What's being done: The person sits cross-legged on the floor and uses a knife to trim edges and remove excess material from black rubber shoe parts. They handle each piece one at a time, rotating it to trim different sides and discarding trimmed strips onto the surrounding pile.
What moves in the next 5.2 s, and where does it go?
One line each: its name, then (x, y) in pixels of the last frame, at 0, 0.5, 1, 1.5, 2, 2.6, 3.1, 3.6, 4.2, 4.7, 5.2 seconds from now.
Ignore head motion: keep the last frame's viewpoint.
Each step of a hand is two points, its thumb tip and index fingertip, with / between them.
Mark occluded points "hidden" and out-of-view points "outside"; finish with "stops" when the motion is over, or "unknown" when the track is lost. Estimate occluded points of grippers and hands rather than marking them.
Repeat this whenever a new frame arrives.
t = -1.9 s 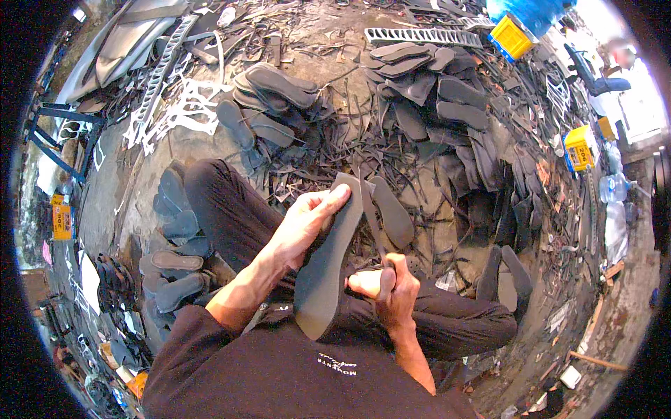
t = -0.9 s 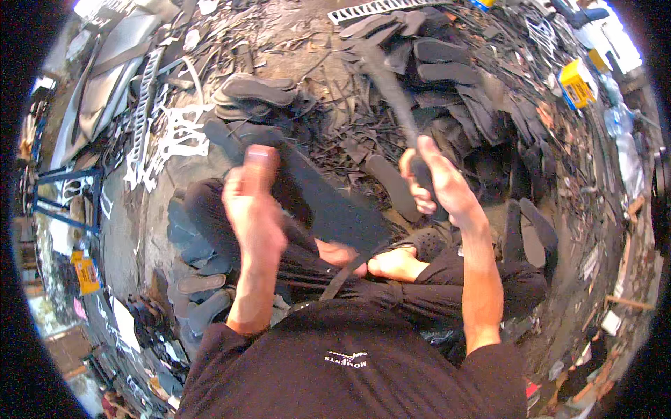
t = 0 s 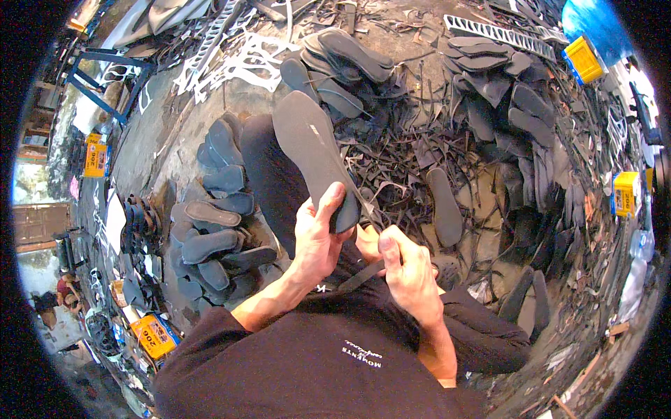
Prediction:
long knife with black handle: (367, 215) (444, 159) (471, 168) (445, 222) (475, 180) (434, 238) (461, 245) (523, 153) (383, 226) (352, 152) (411, 157)
black rubber sole: (316, 159) (310, 96) (316, 69) stops
black rubber sole: (443, 206) (436, 184) (432, 188) (425, 193) (417, 216) (392, 258) (408, 288) (402, 132) (334, 153) (333, 165) (373, 219)
left hand: (332, 186)/(343, 189) (332, 120)/(338, 121) (433, 198)/(417, 188) (431, 195)/(425, 196) (416, 240)/(416, 227) (424, 208)/(426, 216) (449, 284)/(449, 274) (345, 130)/(349, 123) (353, 171)/(352, 171) (349, 197)/(342, 175) (374, 170)/(372, 164)
right hand: (380, 233)/(380, 243) (423, 190)/(441, 186) (444, 204)/(449, 204) (448, 255)/(434, 262) (444, 230)/(432, 224) (438, 276)/(440, 268) (487, 272)/(479, 282) (527, 204)/(489, 229) (393, 256)/(391, 256) (365, 159)/(365, 171) (387, 217)/(393, 208)

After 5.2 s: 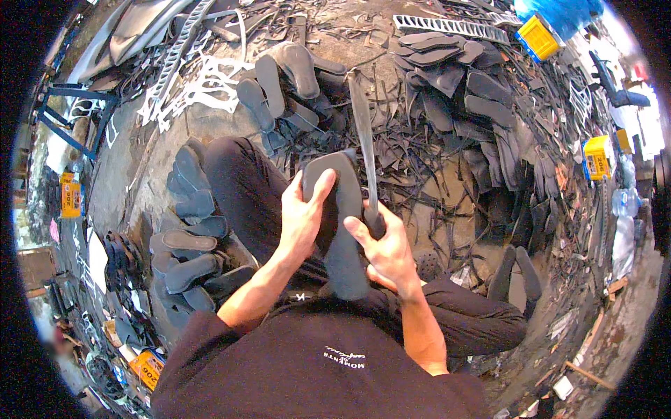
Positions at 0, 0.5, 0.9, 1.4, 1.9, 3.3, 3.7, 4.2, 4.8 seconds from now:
long knife with black handle: (367, 157) (398, 187) (396, 204) (376, 169) (338, 218) (432, 156) (458, 177) (517, 196) (501, 194)
black rubber sole: (338, 222) (351, 249) (330, 226) (355, 267) (280, 162) (370, 195) (308, 86) (294, 68) (294, 68)
black rubber sole: hidden hidden hidden hidden hidden hidden (511, 163) (499, 155) (458, 197)
black rubber sole: hidden hidden hidden hidden hidden hidden (525, 162) (513, 157) (467, 165)
left hand: (332, 176)/(330, 170) (381, 211)/(378, 204) (366, 219)/(364, 200) (386, 251)/(377, 237) (297, 170)/(298, 171) (349, 213)/(355, 200) (318, 123)/(323, 124) (353, 153)/(352, 150) (384, 195)/(406, 159)
right hand: (351, 218)/(357, 209) (404, 211)/(393, 222) (425, 243)/(416, 261) (408, 209)/(394, 235) (360, 245)/(358, 249) (390, 193)/(389, 187) (430, 192)/(424, 191) (504, 179)/(496, 187) (468, 206)/(460, 208)

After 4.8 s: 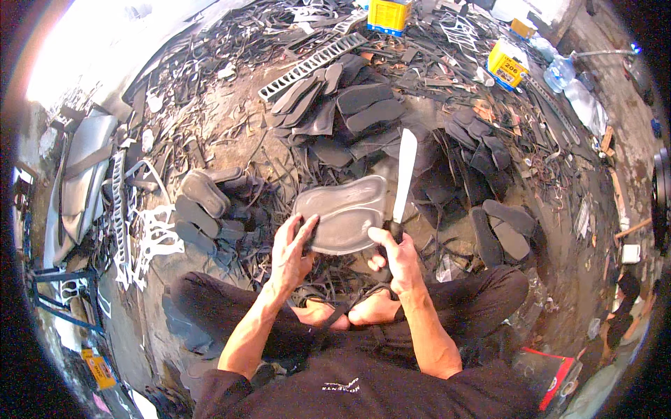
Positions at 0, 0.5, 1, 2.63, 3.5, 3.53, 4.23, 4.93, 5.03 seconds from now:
long knife with black handle: (403, 189) (278, 281) (293, 293) (219, 226) (282, 287) (273, 290) (287, 290) (278, 239) (276, 226)
black rubber sole: (344, 230) (194, 277) (195, 300) (202, 324) (242, 349) (254, 356) (185, 288) (221, 289) (209, 286)
black rubber sole: (341, 197) (212, 240) (224, 258) (274, 249) stops
left hand: (315, 256)/(309, 218) (220, 267)/(231, 270) (228, 284)/(241, 284) (240, 338)/(245, 327) (300, 330)/(300, 315) (319, 343)/(317, 326) (224, 286)/(229, 279) (280, 300)/(280, 291) (266, 296)/(270, 286)
right hand: (377, 222)/(376, 227) (310, 316)/(313, 300) (308, 311)/(310, 301) (231, 240)/(235, 255) (325, 307)/(335, 300) (319, 313)/(327, 304) (310, 306)/(315, 305) (297, 261)/(307, 275) (306, 262)/(315, 276)

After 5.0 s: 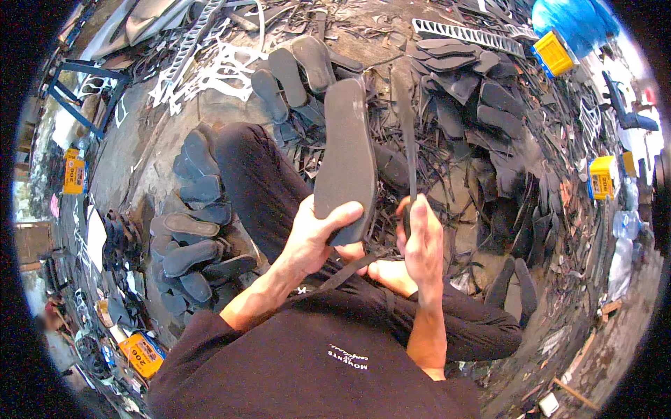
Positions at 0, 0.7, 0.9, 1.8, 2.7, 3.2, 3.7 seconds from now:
long knife with black handle: (409, 147) (422, 151) (366, 207) (393, 218) (331, 196) (438, 155) (414, 151)
black rubber sole: (346, 159) (375, 186) (347, 227) (374, 281) (293, 167) (383, 186) (189, 103)
left hand: (356, 206)/(358, 196) (376, 235)/(374, 216) (343, 164)/(356, 169) (419, 263)/(417, 263) (307, 188)/(315, 186) (371, 240)/(373, 219) (203, 112)/(207, 110)
right hand: (418, 201)/(403, 217) (392, 217)/(393, 198) (365, 266)/(371, 255) (445, 232)/(448, 251) (351, 207)/(349, 226) (398, 187)/(394, 186) (397, 181)/(424, 160)

